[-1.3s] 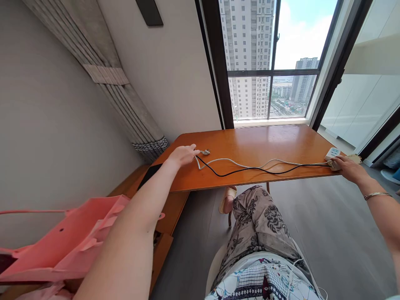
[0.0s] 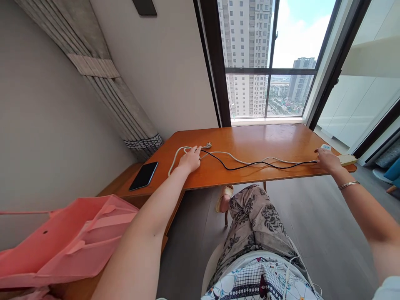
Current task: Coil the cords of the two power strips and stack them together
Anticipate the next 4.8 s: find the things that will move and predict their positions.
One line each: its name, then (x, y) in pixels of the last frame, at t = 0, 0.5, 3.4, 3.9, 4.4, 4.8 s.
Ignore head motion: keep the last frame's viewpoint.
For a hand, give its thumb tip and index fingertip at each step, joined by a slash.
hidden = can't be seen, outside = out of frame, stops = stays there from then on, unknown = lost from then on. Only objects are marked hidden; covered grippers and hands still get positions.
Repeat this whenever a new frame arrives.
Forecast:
cream power strip with black cord: (345, 160) (345, 160) (251, 182) (240, 187) (278, 184) (309, 181)
white power strip with grey cord: (326, 149) (326, 149) (262, 163) (247, 175) (251, 177) (256, 175)
left hand: (198, 158)/(201, 146) (231, 172)/(238, 158) (258, 158)/(252, 158) (251, 168)/(248, 161) (252, 164)/(254, 158) (244, 155)/(245, 151)
right hand: (318, 157)/(315, 153) (253, 171)/(252, 159) outside/(319, 6) unknown

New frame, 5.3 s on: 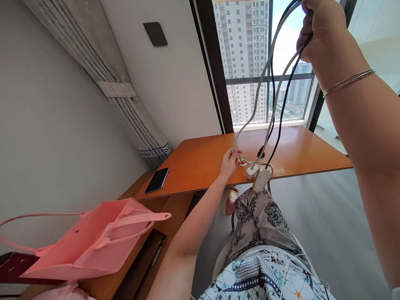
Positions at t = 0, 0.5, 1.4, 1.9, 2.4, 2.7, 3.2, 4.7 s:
cream power strip with black cord: (262, 180) (285, 181) (263, 192) (247, 197) (229, 208) (215, 215) (245, 202) (238, 226)
white power strip with grey cord: (252, 171) (254, 175) (257, 184) (235, 195) (247, 195) (238, 196) (235, 196) (254, 222)
left hand: (239, 149)/(241, 153) (268, 169)/(259, 147) (272, 166)/(270, 161) (260, 169)/(259, 164) (244, 165)/(242, 169) (224, 155)/(223, 161) (256, 175)/(260, 160) (246, 198)/(261, 196)
right hand: outside/(314, 2) outside (306, 5)/(299, 15) (310, 46)/(314, 40) unknown

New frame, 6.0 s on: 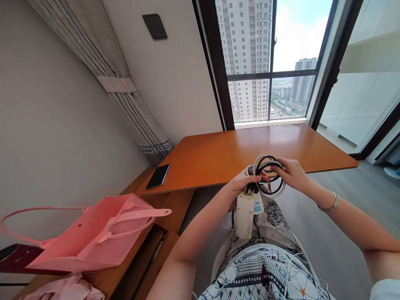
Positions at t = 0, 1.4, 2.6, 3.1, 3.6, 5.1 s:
cream power strip with black cord: (244, 215) (254, 198) (251, 208) (270, 201) (281, 206) (275, 166)
white power strip with grey cord: (258, 204) (264, 190) (267, 199) (263, 184) hidden (263, 155)
left hand: (263, 178)/(264, 175) (257, 159)/(255, 159) (261, 158)/(264, 153) (265, 156)/(268, 145) (268, 151)/(267, 157) (247, 180)/(241, 158)
right hand: (272, 165)/(269, 166) (263, 153)/(260, 156) (261, 156)/(266, 160) (262, 141)/(261, 138) (261, 132)/(266, 131) (270, 136)/(276, 135)

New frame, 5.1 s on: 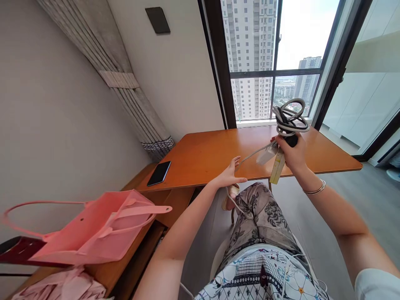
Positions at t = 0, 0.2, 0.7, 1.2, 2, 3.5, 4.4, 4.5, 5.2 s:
cream power strip with black cord: (277, 167) (288, 157) (285, 171) (258, 175) (240, 151) (192, 154) (191, 158) stops
white power strip with grey cord: (266, 155) (278, 144) (273, 159) (246, 167) hidden hidden (184, 158) stops
left hand: (248, 180)/(242, 158) (241, 184)/(239, 174) (248, 146)/(244, 154) (261, 139)/(253, 144) (241, 161)/(237, 142) (200, 159)/(187, 145) (224, 160)/(221, 157) stops
right hand: (274, 137)/(280, 135) (299, 118)/(304, 120) (271, 144)/(278, 138) (252, 147)/(256, 144) (246, 132)/(247, 138) (263, 163)/(262, 159) (263, 167)/(265, 162) stops

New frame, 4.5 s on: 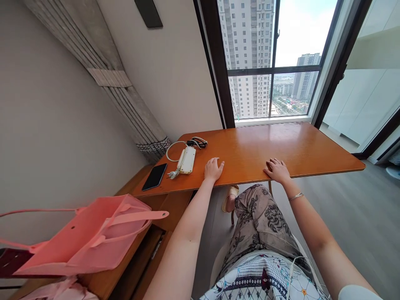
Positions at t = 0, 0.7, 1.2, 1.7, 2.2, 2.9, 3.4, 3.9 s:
left hand: (222, 162)/(220, 158) (222, 162)/(221, 161) (222, 162)/(222, 163) (222, 162)/(221, 163) (222, 162)/(221, 164) stops

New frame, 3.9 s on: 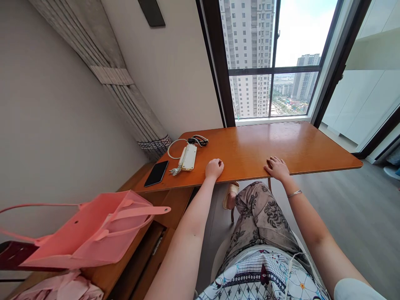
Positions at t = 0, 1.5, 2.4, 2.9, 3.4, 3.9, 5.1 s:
cream power strip with black cord: (189, 157) (189, 156) (199, 157) (227, 152) (244, 157) (238, 153) (231, 155)
white power strip with grey cord: (182, 157) (184, 153) (191, 152) (222, 150) hidden hidden (232, 160)
left hand: (221, 162)/(223, 164) (193, 158)/(177, 156) (205, 161)/(191, 156) (229, 157)/(225, 153) (241, 164)/(240, 151) (237, 157)/(233, 148) (262, 165)/(256, 157)

